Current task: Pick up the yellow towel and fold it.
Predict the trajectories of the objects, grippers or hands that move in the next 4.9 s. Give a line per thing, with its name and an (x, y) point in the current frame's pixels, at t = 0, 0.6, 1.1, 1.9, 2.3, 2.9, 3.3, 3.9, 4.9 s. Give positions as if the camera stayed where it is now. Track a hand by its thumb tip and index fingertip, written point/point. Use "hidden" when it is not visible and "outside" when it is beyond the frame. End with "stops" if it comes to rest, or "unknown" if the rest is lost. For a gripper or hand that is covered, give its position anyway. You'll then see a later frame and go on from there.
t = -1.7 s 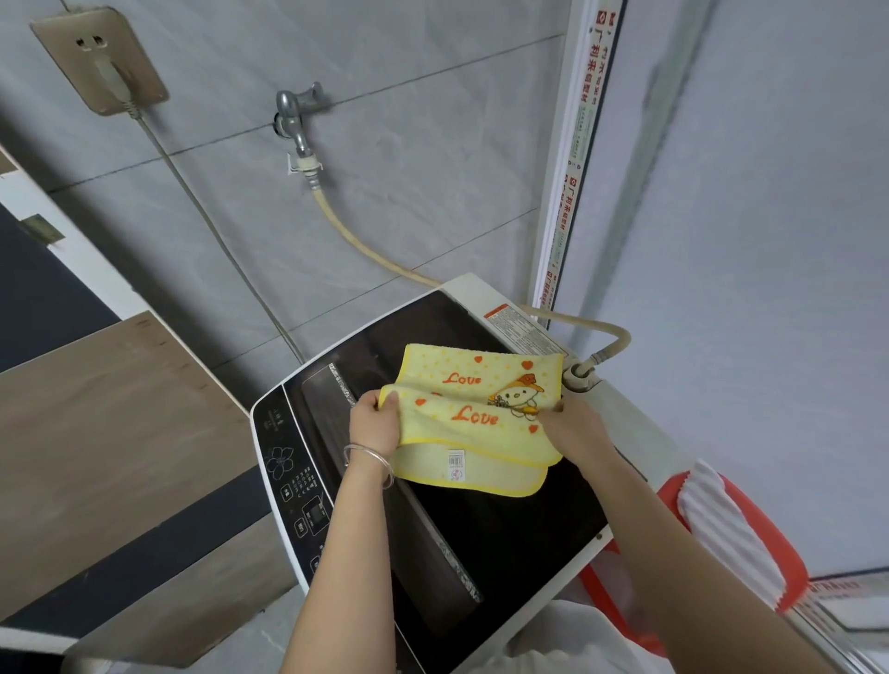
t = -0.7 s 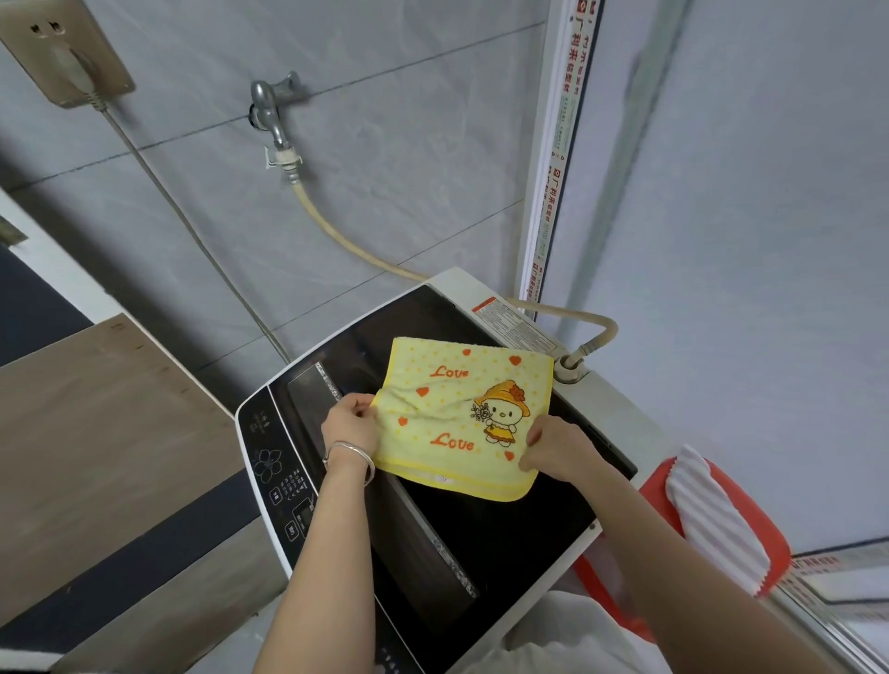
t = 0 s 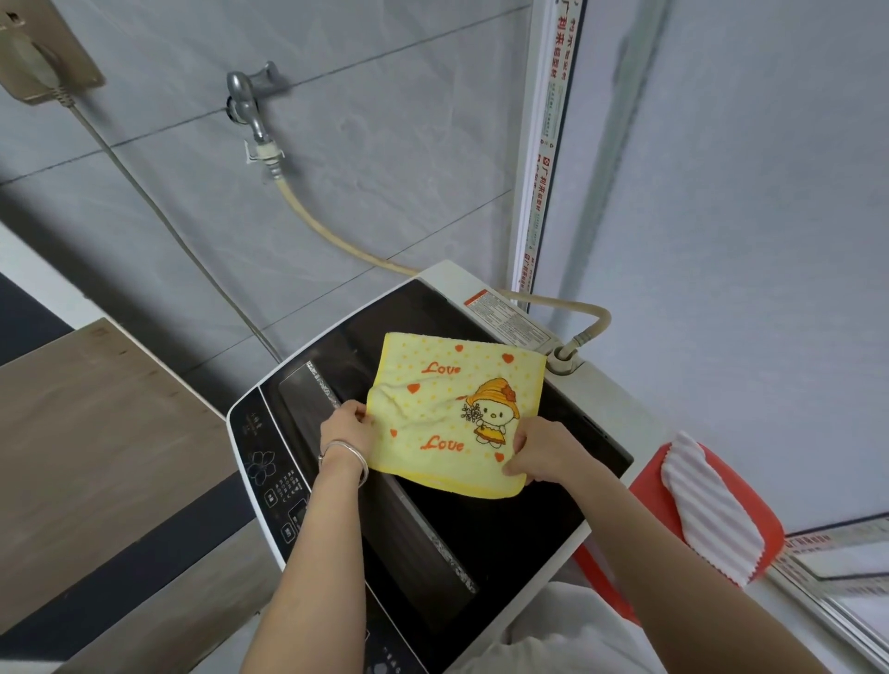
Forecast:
yellow towel with Love print: (453, 411) (450, 413) (453, 411) (449, 403) (449, 404) (446, 407) (455, 408) (448, 390) (429, 360)
left hand: (361, 417)/(367, 411) (358, 426)/(356, 423) (388, 384)/(368, 379) (374, 335)/(366, 343) (390, 342)/(361, 343) (377, 349)/(378, 359) (397, 346)/(395, 359) (426, 329)/(433, 323) (379, 304)/(396, 296)
right hand: (505, 470)/(513, 453) (525, 448)/(522, 426) (515, 397)/(529, 370) (527, 346)/(525, 331) (509, 362)/(524, 342) (508, 367)/(524, 355) (486, 369)/(496, 370) (437, 313)/(439, 327) (422, 305)/(435, 293)

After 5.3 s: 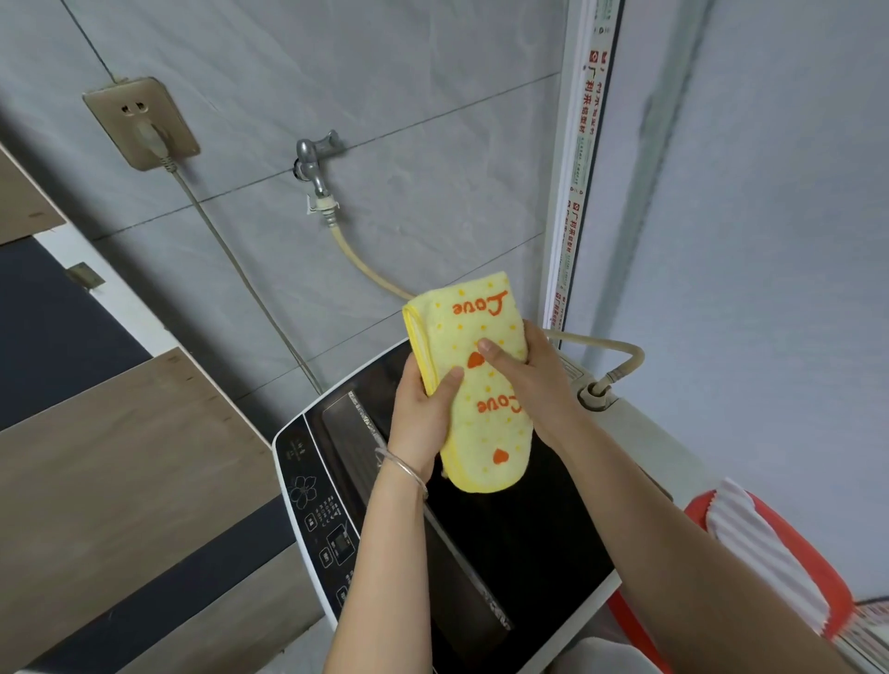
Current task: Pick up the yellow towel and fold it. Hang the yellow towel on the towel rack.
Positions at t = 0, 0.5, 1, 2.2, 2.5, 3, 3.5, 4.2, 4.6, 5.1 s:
yellow towel with Love print: (475, 382) (484, 387) (542, 389) hidden hidden hidden hidden hidden hidden hidden
left hand: (462, 363)/(452, 340) (447, 359)/(427, 344) (506, 374)/(521, 347) unknown
right hand: (479, 337)/(490, 324) (521, 328)/(531, 306) (556, 372)/(560, 358) unknown

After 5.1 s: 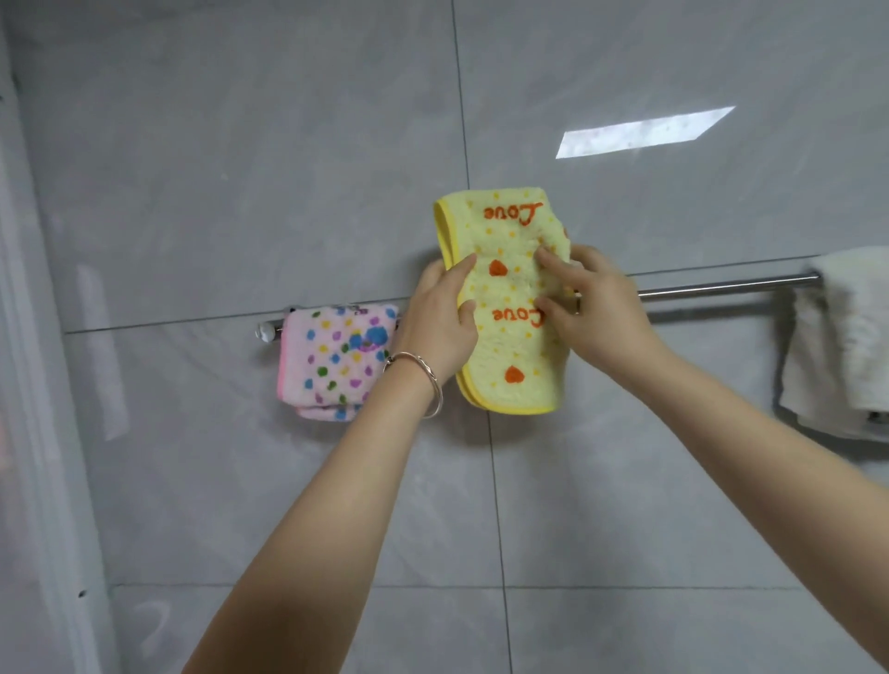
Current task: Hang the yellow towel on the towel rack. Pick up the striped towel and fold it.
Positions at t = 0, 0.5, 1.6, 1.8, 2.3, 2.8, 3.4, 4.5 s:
yellow towel with Love print: (506, 300) (496, 322) (502, 344) (502, 345) (497, 346) (542, 360) (532, 419) hidden
left hand: (469, 296)/(472, 248) (481, 321)/(463, 300) (487, 334)/(479, 282) (486, 311)/(477, 297) (475, 316)/(477, 285) (492, 364)/(489, 324) outside unknown
right hand: (539, 299)/(537, 251) (523, 319)/(517, 293) (512, 343)/(513, 291) (511, 332)/(513, 289) (507, 330)/(509, 280) (555, 360)/(543, 325) outside unknown

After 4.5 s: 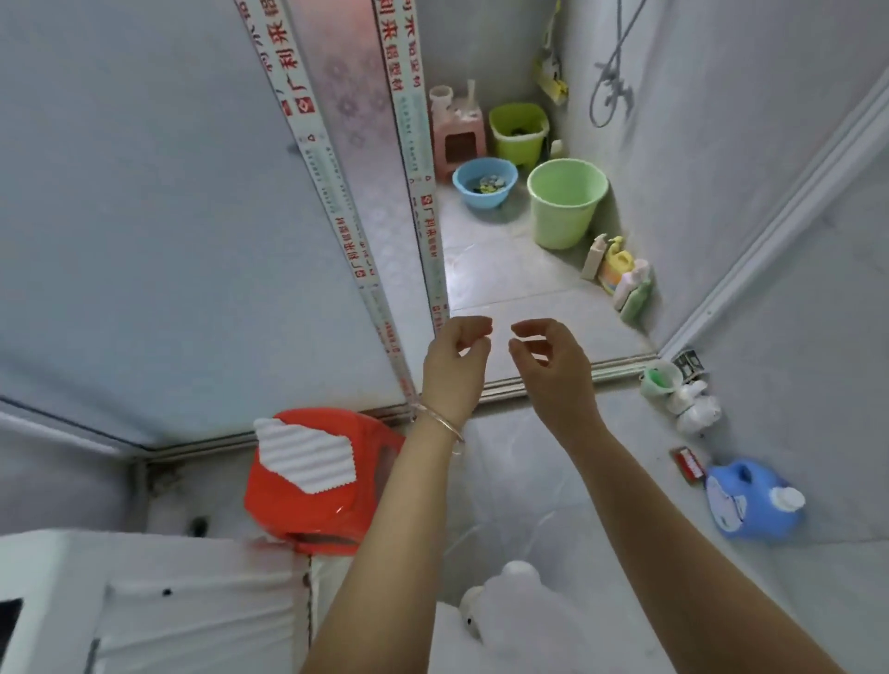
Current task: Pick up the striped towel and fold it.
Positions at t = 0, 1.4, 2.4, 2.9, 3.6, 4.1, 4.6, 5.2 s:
pink and white striped towel: (307, 454) (241, 441) (257, 435) (197, 431) outside outside outside outside
left hand: (481, 339)/(493, 321) (258, 463)/(257, 453) (278, 456)/(273, 447) (214, 434)/(197, 427) outside outside outside outside
right hand: (515, 338)/(515, 325) (302, 443)/(305, 431) (299, 430)/(300, 427) (246, 402)/(244, 395) outside outside outside outside

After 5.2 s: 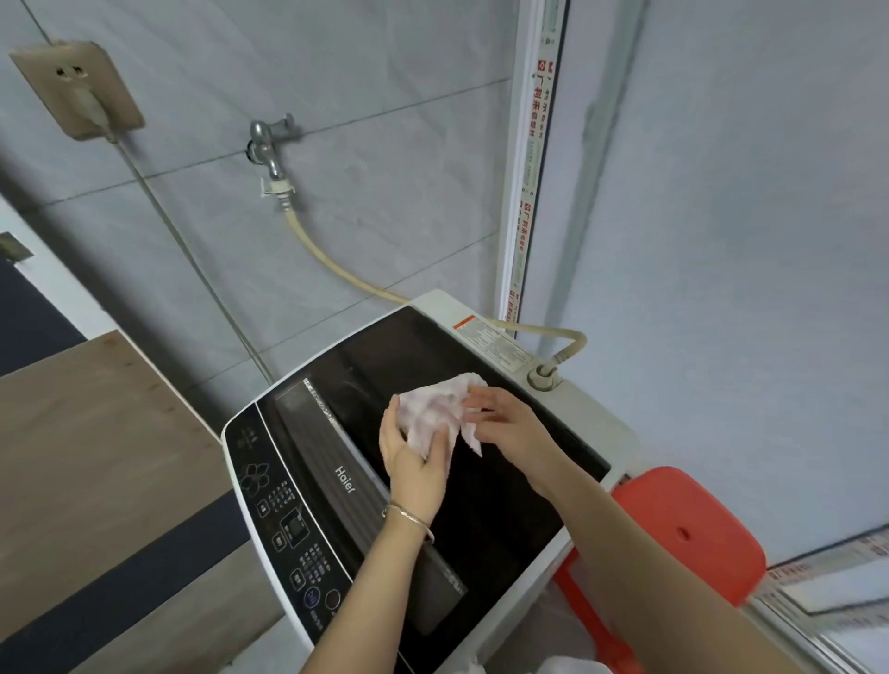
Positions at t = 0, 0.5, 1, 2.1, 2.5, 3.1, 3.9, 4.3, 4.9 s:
pink and white striped towel: (439, 411) (440, 396) (439, 396) (459, 433) (467, 438) (477, 427) (479, 415) (485, 423) (563, 461)
left hand: (442, 419)/(418, 399) (421, 370)/(430, 386) (415, 373)/(429, 375) (438, 370)/(464, 366) (443, 378)/(471, 378) (445, 360)/(478, 364) (451, 386)/(469, 382) (467, 418)/(481, 407) (540, 422)/(548, 410)
right hand: (467, 431)/(461, 395) (433, 425)/(473, 365) (457, 418)/(455, 420) (484, 357)/(465, 339) (456, 356)/(464, 358) (460, 336)/(477, 345) (491, 348)/(479, 371) (505, 354)/(502, 381) (606, 418)/(609, 396)

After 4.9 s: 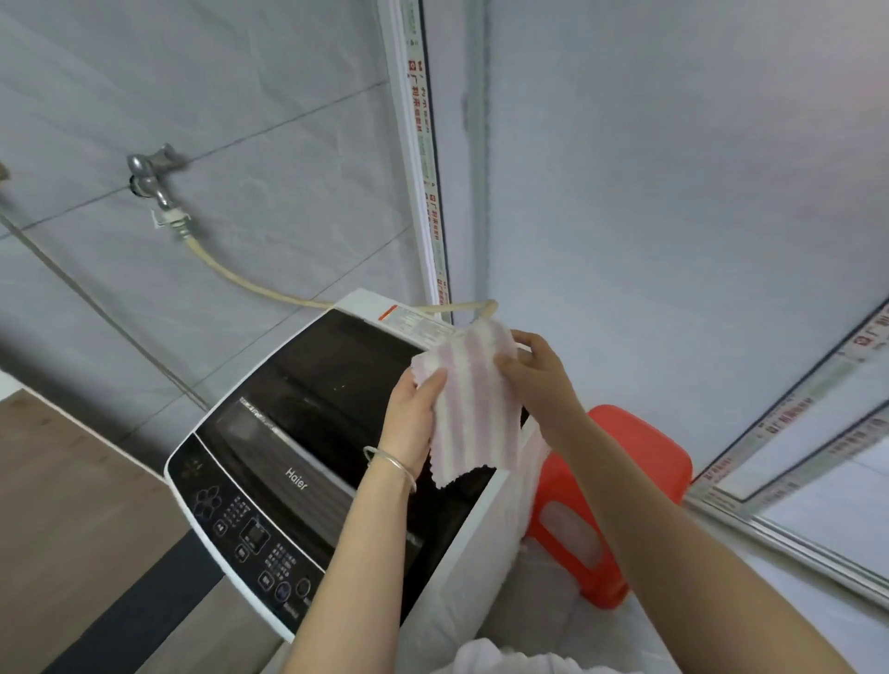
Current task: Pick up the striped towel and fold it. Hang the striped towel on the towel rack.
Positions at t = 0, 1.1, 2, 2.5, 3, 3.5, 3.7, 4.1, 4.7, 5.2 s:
pink and white striped towel: (471, 400) outside hidden hidden hidden hidden hidden hidden hidden hidden
left hand: (444, 371)/(452, 361) outside unknown
right hand: (498, 355)/(500, 338) outside unknown

